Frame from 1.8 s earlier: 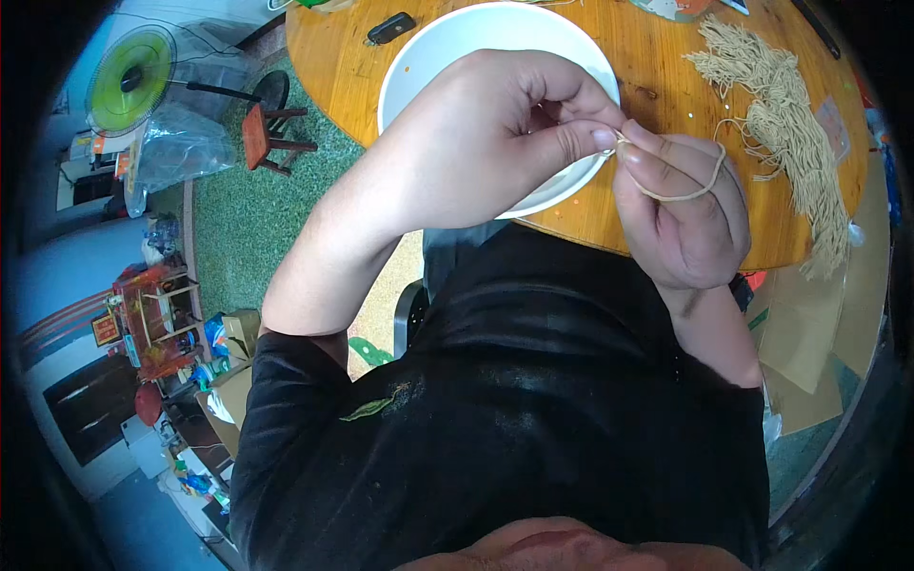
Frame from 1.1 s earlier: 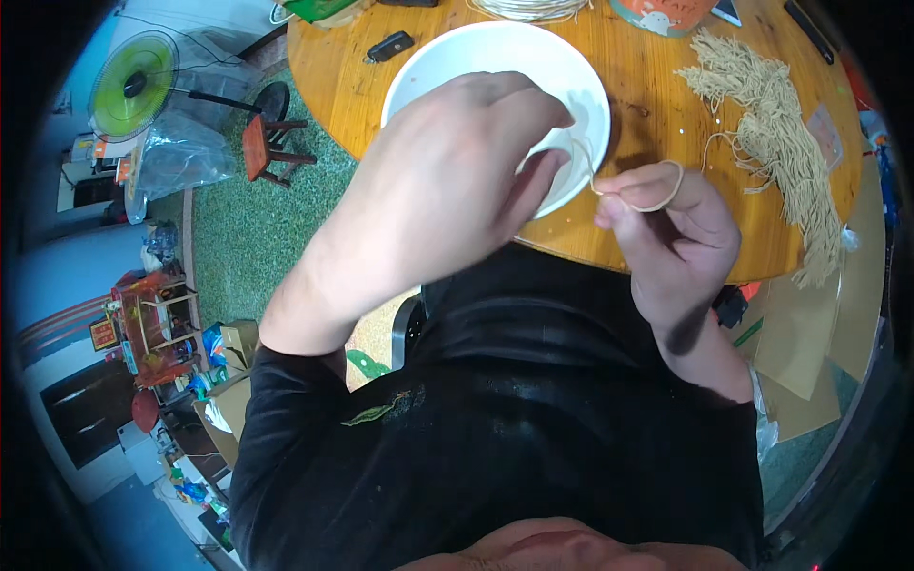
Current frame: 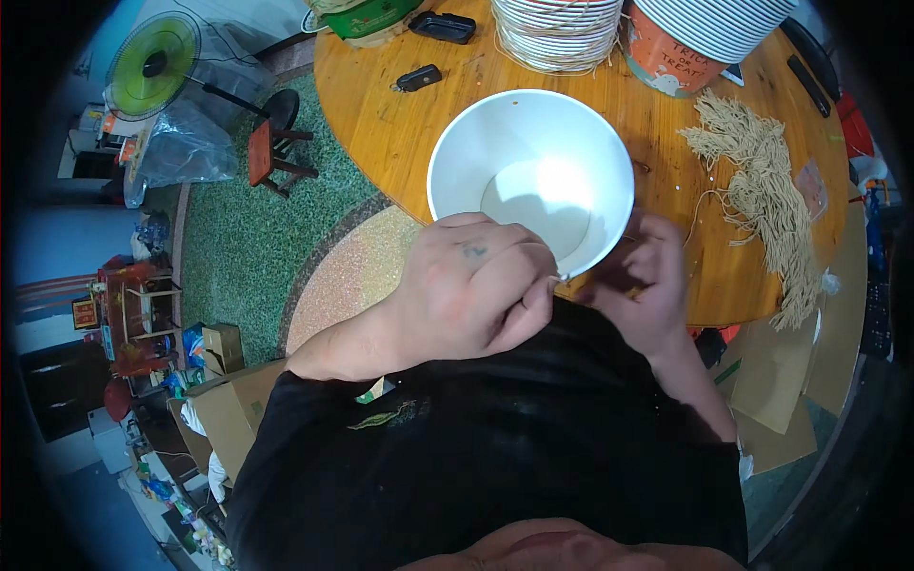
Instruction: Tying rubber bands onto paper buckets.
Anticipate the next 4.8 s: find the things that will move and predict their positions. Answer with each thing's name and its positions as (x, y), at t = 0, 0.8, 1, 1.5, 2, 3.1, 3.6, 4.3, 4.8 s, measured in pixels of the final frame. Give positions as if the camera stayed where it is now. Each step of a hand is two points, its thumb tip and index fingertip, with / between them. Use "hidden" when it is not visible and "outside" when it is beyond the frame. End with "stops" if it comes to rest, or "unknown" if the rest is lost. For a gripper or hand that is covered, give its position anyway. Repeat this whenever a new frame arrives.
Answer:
orange paper bucket with white inside: (531, 183) (499, 146) (497, 139) (479, 143) (483, 153) (485, 142) stops
beige elastic string: (571, 278) (566, 216) (549, 164) (581, 111) (532, 136) (565, 148) (555, 129) (555, 132) (552, 136)
left hand: (539, 275)/(543, 271) (417, 155)/(416, 142) (411, 128)/(396, 99) (446, 229)/(465, 201) (573, 258)/(599, 235) (560, 218)/(539, 157) (525, 208)/(540, 178) (526, 203)/(536, 174) (526, 183)/(523, 181)
right hand: (576, 282)/(621, 217) (696, 351)/(673, 352) (734, 245)/(673, 270) (734, 159)/(683, 141) (713, 178)/(648, 159) (610, 179)/(613, 181) (575, 207)/(584, 199) (557, 201)/(568, 196) (554, 203)/(564, 198)

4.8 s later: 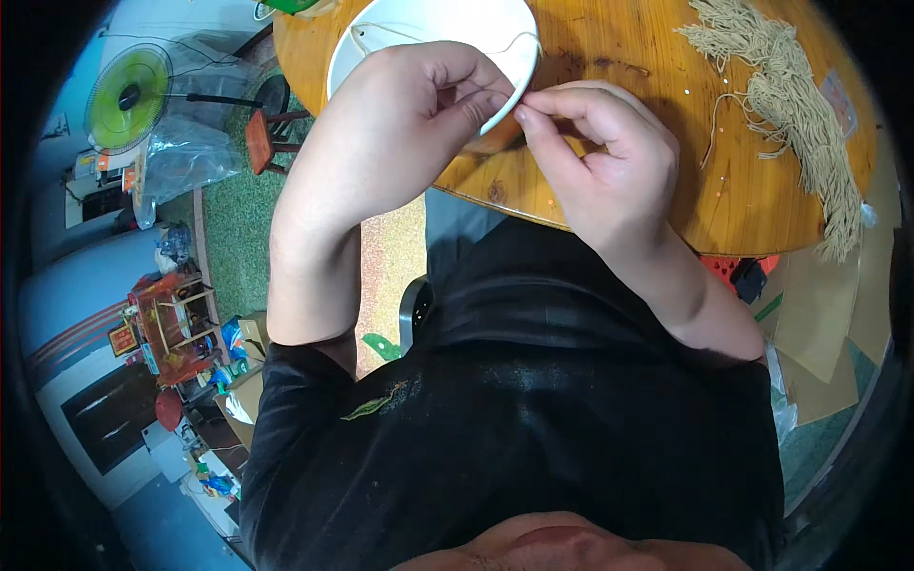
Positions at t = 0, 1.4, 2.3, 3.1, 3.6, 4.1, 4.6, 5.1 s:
orange paper bucket with white inside: (436, 60) (422, 58) (419, 56) (418, 51) (434, 52) (435, 53) (452, 50) (447, 38)
beige elastic string: (507, 41) (511, 66) (515, 68) (507, 60) (506, 50) (511, 77) (497, 56) (585, 65)
left hand: (490, 100)/(489, 100) (484, 79)/(487, 63) (499, 87)/(492, 72) (489, 59)/(503, 68) (482, 34)/(481, 46) (487, 53)/(472, 53) (473, 45)/(472, 24) (503, 68)/(546, 53)
right hand: (526, 116)/(537, 107) (519, 77)/(542, 70) (519, 90)/(564, 78) (517, 86)/(525, 66) (526, 79)/(538, 69) (519, 110)/(539, 103) (527, 97)/(517, 77) (551, 51)/(533, 45)

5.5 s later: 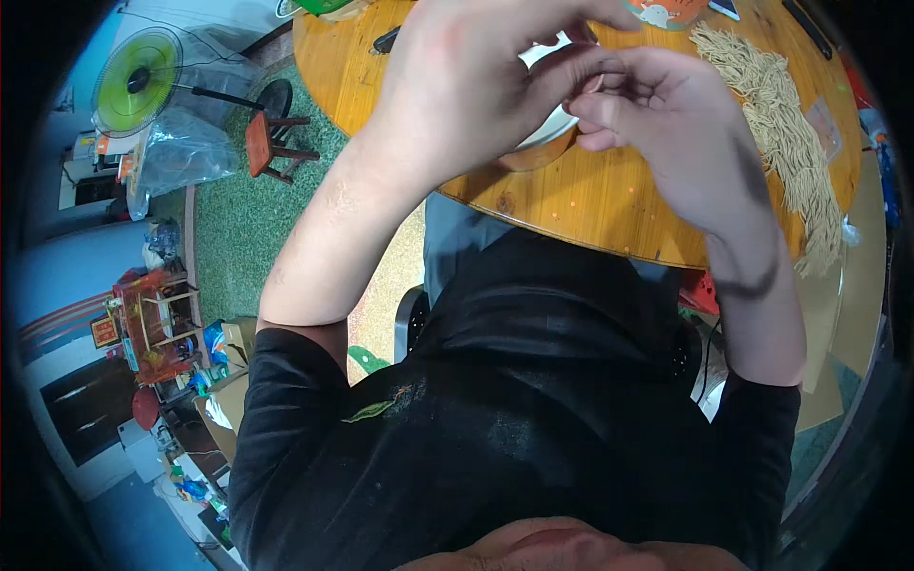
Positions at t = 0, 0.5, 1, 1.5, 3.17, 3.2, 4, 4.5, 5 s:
orange paper bucket with white inside: (503, 74) (501, 86) (505, 94) (502, 97) (491, 101) (492, 101) (512, 119) (577, 13) outside
beige elastic string: (588, 86) (638, 94) (633, 109) (601, 119) (600, 146) (601, 146) (626, 150) outside hidden
left hand: (633, 54)/(678, 34) (585, 109)/(607, 85) (602, 132)/(611, 114) (597, 106)/(600, 72) (600, 138)/(584, 127) (599, 137)/(581, 128) (572, 283)/(583, 160) (458, 29)/outside unknown
right hand: (587, 91)/(578, 87) (618, 118)/(598, 111) (626, 140)/(608, 122) (623, 132)/(620, 109) (607, 145)/(623, 138) (609, 144)/(625, 137) (639, 145)/(685, 156) (560, 212)/(749, 32) unknown

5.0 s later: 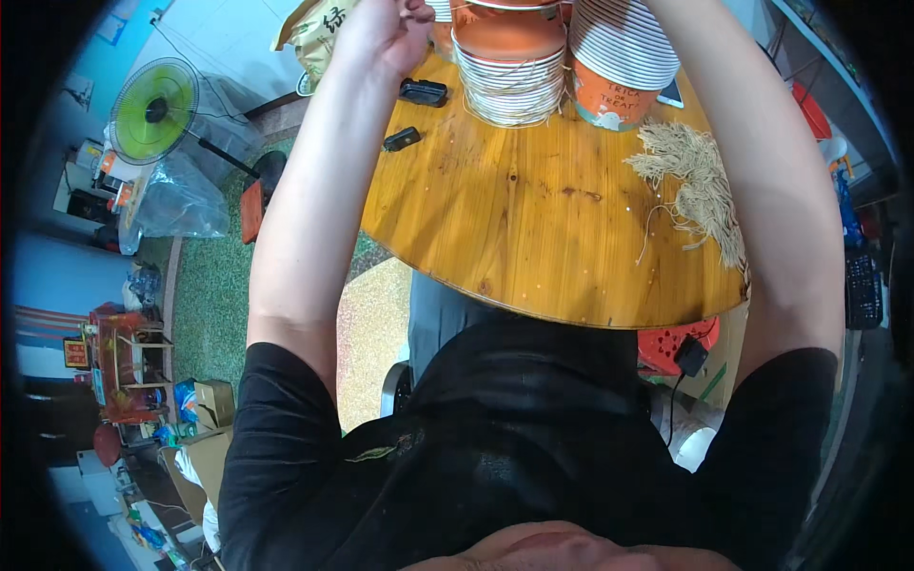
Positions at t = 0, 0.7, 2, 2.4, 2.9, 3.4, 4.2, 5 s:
orange paper bucket with white inside: (508, 29) (523, 40) (518, 35) hidden hidden hidden hidden hidden
orange paper bucket with white inside: hidden hidden hidden (530, 176) (515, 165) (513, 167) (513, 167) (484, 168)
beige elastic string: hidden hidden hidden hidden (642, 255) (550, 280) (595, 257) (619, 233)
left hand: outside (543, 63)/outside (563, 178)/(510, 108) (528, 253)/(534, 228) (492, 236)/(494, 205) (550, 304)/(549, 256) (566, 285)/(558, 254) (495, 230)/(520, 194)

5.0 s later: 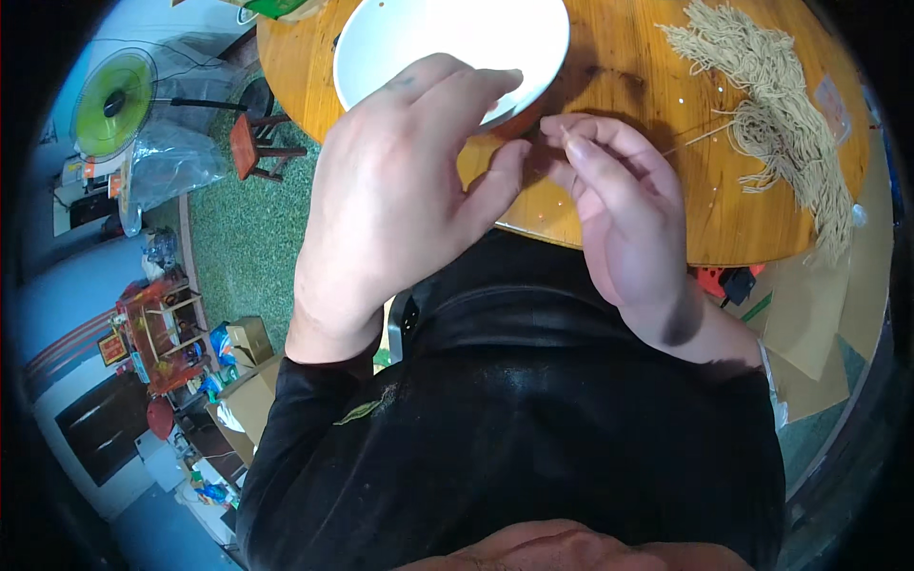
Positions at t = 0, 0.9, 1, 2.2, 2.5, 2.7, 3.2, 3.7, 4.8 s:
orange paper bucket with white inside: (453, 51) (456, 56) (456, 55) (436, 68) (448, 73) stops
beige elastic string: (678, 147) (669, 142) (670, 143) (589, 144) (574, 161) (593, 146) (528, 105) (549, 89) (554, 89)
left hand: (481, 143)/(513, 84) (488, 97)/(523, 67) (485, 99)/(517, 70) (502, 116)/(520, 105) (515, 124)/(523, 116) (510, 122)/(519, 115) (521, 135)/(528, 94) (525, 108)/(510, 105) (537, 126)/(527, 64)
right hand: (578, 147)/(563, 130) (545, 121)/(530, 112) (544, 120)/(529, 111) (541, 140)/(547, 132) (601, 162)/(607, 157) (655, 145)/(666, 142) (600, 60)/outside (590, 102)/(609, 101) (571, 108)/(556, 115)

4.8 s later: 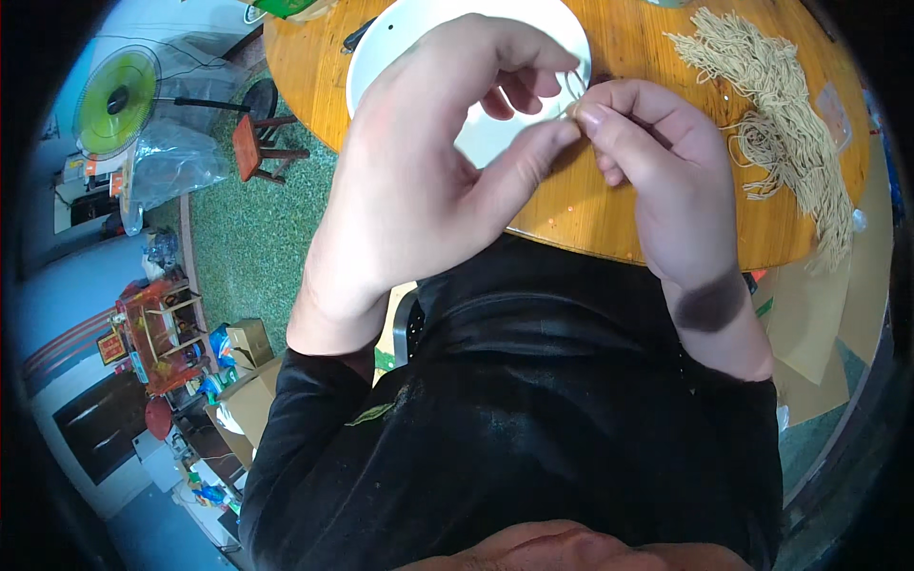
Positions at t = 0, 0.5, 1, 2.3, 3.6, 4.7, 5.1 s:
orange paper bucket with white inside: (468, 74) (467, 69) (459, 65) (459, 79) (467, 91) (495, 94) (496, 94)
beige elastic string: (576, 94) (576, 113) (555, 109) (554, 106) (557, 121) (629, 120) (633, 125)
left hand: (559, 129)/(551, 68) (538, 126)/(548, 112) (517, 144)/(529, 135) (540, 108)/(532, 78) (562, 99)/(548, 16) (588, 127)/(581, 125) (594, 132)/(576, 133)
right hand: (590, 113)/(574, 119) (583, 125)/(571, 106) (585, 88)/(587, 88) (551, 156)/(541, 154) (573, 137)/(557, 138) (639, 121)/(612, 109) (635, 141)/(617, 121)

